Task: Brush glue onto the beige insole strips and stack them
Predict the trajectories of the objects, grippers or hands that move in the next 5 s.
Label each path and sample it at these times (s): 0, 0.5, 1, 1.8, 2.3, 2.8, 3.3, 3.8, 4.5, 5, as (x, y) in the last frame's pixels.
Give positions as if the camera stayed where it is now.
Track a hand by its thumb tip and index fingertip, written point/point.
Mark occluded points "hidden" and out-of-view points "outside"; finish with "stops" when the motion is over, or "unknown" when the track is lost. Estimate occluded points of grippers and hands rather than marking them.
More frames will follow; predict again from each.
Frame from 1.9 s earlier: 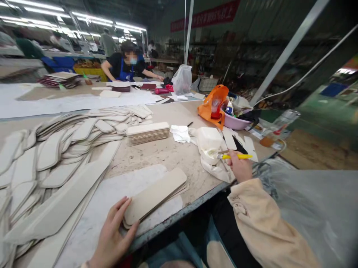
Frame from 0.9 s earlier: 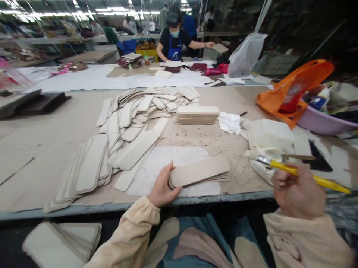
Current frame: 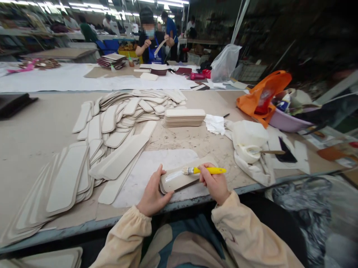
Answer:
yellow-handled glue brush: (204, 170) (230, 166) (189, 181) (231, 163) (202, 170) (236, 161) (206, 187) (196, 200) (189, 190) (184, 190)
right hand: (200, 166)/(200, 171) (226, 161)/(224, 166) (186, 175)/(187, 183) (227, 159)/(227, 164) (199, 166)/(198, 171) (231, 158)/(229, 160) (201, 187)/(198, 184) (190, 200)/(189, 200) (184, 192)/(180, 189) (182, 189)/(179, 190)

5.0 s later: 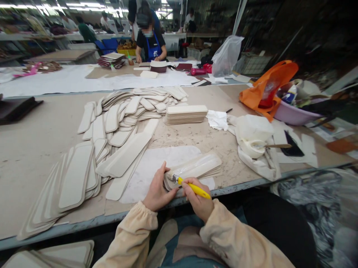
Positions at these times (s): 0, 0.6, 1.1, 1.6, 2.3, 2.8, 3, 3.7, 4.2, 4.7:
yellow-handled glue brush: (189, 185) (195, 183) (202, 182) (199, 188) (229, 173) (207, 181) (206, 177) (231, 173) (237, 176) (236, 178)
left hand: (175, 187)/(166, 163) (175, 188)/(166, 163) (175, 187)/(167, 163) (175, 187)/(167, 163) (175, 185)/(168, 163) (175, 185)/(170, 164) (175, 185)/(169, 164) (176, 191)/(170, 167) (129, 165)/(126, 164) (128, 162)/(124, 161)
right hand: (186, 185)/(184, 186) (189, 182)/(187, 181) (197, 180)/(195, 181) (196, 184)/(193, 189) (225, 172)/(222, 168) (202, 181)/(198, 179) (203, 176)/(201, 175) (224, 174)/(223, 168) (231, 177)/(230, 170) (230, 179)/(229, 173)

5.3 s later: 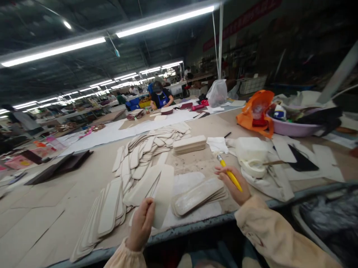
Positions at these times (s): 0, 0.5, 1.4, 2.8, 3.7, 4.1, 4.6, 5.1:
yellow-handled glue brush: (228, 172) (225, 172) (221, 175) (224, 174) (234, 168) (234, 168) (233, 169) (237, 168)
tan rounded backing strip: (199, 195) (199, 195) (199, 195) (199, 195) (213, 195) (217, 197) (218, 197) (226, 201)
light beige insole strip: (149, 191) (201, 194) (199, 192) (196, 192) (214, 194) (217, 197) (218, 197) (226, 200)
left hand: (153, 205)/(155, 205) (185, 203)/(182, 199) (180, 202)/(175, 200) (181, 201)/(177, 196) (213, 185)/(213, 185) (215, 187)/(214, 185) (217, 188)/(216, 188) (219, 205)/(228, 211)
right hand: (220, 176)/(220, 172) (216, 175)/(222, 174) (215, 178)/(217, 177) (217, 178)/(222, 175) (225, 171)/(231, 170) (225, 172)/(230, 170) (224, 172)/(230, 170) (227, 168)/(235, 168)

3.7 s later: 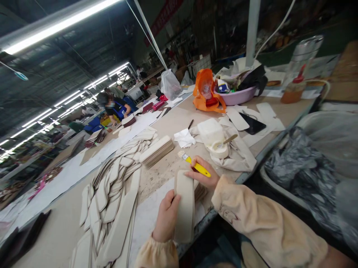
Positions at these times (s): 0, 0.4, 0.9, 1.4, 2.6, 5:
tan rounded backing strip: (185, 206) (190, 206) (191, 205) (200, 203) (200, 206) outside
light beige insole strip: (185, 205) (189, 205) (191, 204) (200, 202) (201, 205) outside
left hand: (181, 194)/(184, 191) (185, 195)/(187, 190) (187, 194)/(189, 192) (194, 213)/(207, 211) (203, 226)/(211, 227) (81, 252)/(83, 248)
right hand: (187, 174)/(194, 167) (188, 173)/(194, 167) (188, 174)/(193, 168) (191, 167)/(198, 162) (190, 169)/(197, 164) (188, 174)/(193, 170)

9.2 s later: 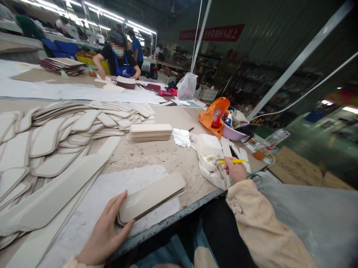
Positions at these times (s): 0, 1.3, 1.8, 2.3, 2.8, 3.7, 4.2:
yellow-handled glue brush: (228, 162) hidden (149, 204) (180, 188) (188, 184) (180, 182) (196, 179)

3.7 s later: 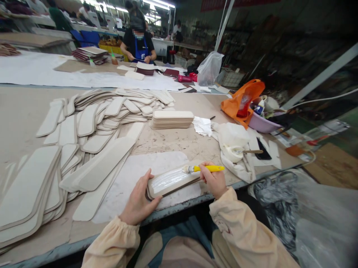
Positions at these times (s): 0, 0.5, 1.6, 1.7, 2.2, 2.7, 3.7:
yellow-handled glue brush: (204, 169) (221, 167) (220, 172) (223, 171) (203, 186) (177, 196) (209, 177)
right hand: (200, 165)/(200, 169) (215, 164)/(215, 167) (217, 167)/(216, 172) (220, 167)/(218, 170) (199, 187)/(194, 183) (176, 194)/(175, 198) (205, 174)/(203, 175)

